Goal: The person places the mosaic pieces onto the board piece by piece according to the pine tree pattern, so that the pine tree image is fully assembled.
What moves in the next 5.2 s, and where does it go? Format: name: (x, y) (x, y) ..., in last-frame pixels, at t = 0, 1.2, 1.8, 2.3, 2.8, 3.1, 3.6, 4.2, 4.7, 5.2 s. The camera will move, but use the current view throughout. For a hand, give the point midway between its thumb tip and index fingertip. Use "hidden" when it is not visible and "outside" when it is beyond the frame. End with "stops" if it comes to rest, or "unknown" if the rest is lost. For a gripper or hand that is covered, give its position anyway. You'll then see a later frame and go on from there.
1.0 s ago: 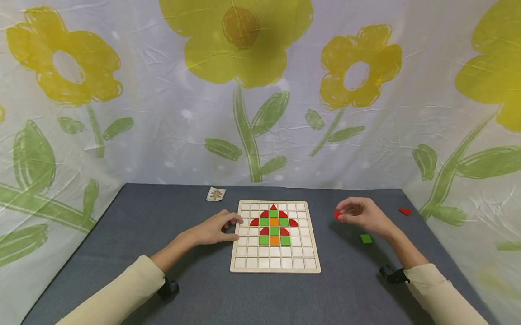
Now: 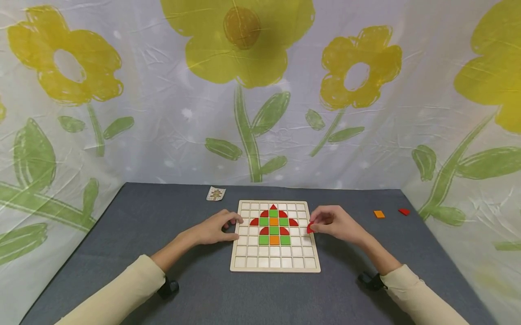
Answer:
red quarter-circle mosaic tile: (310, 228) (274, 235) (260, 235) (255, 238) stops
right hand: (303, 225) (268, 231) (254, 232) (249, 234) (248, 234) (248, 234) (248, 235) (248, 237) (248, 237) (262, 232)

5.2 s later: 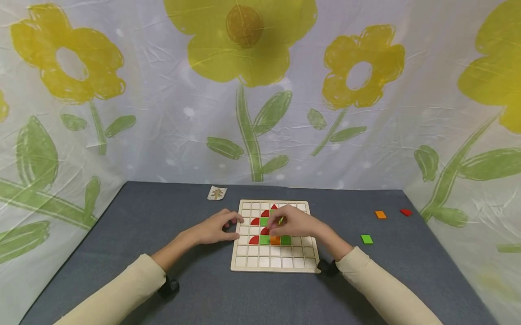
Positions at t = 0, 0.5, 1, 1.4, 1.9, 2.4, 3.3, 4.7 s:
right hand: (263, 231) (301, 230) (333, 227) (358, 218) (381, 209) (390, 204) (392, 209) (389, 213)

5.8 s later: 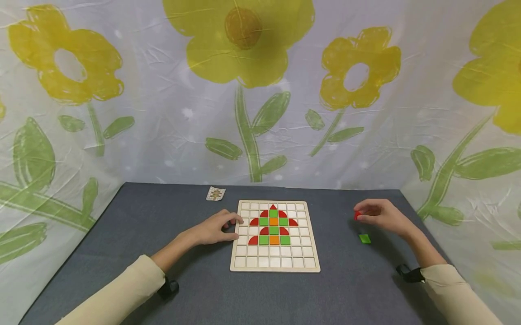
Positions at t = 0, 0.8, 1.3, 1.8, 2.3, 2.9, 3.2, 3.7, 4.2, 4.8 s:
red quarter-circle mosaic tile: (358, 215) (309, 237) (298, 236) (296, 239) stops
right hand: (348, 215) (300, 235) (289, 234) (286, 236) (286, 238) (310, 233) (332, 229) (354, 225) (357, 229) (356, 238)

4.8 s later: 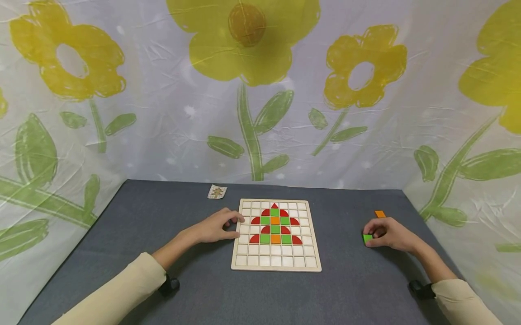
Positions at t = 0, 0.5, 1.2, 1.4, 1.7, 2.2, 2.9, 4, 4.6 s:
green square mosaic tile: (368, 238) (369, 237) (355, 238) (347, 237) (333, 238) (309, 243) (292, 242) (276, 247) (276, 249)
right hand: (358, 238) (359, 236) (344, 235) (337, 235) (325, 236) (302, 239) (284, 237) (269, 245) (269, 247)

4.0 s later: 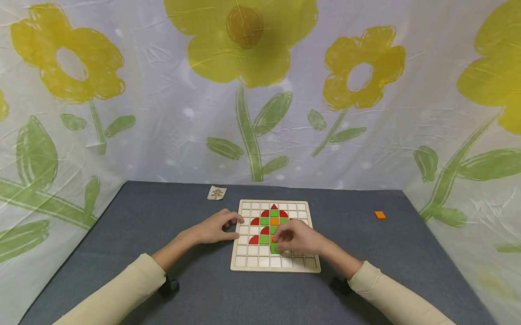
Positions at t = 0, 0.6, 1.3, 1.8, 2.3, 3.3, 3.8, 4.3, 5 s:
right hand: (268, 246) (269, 248) (298, 239) (334, 230) (361, 224) (372, 213) (368, 213) stops

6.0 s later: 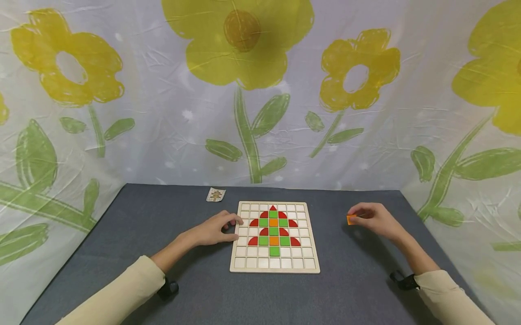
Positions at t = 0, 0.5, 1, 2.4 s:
orange square mosaic tile: (352, 219) (334, 229) (319, 236) (278, 259)
right hand: (341, 217) (326, 228) (311, 235) (272, 256)

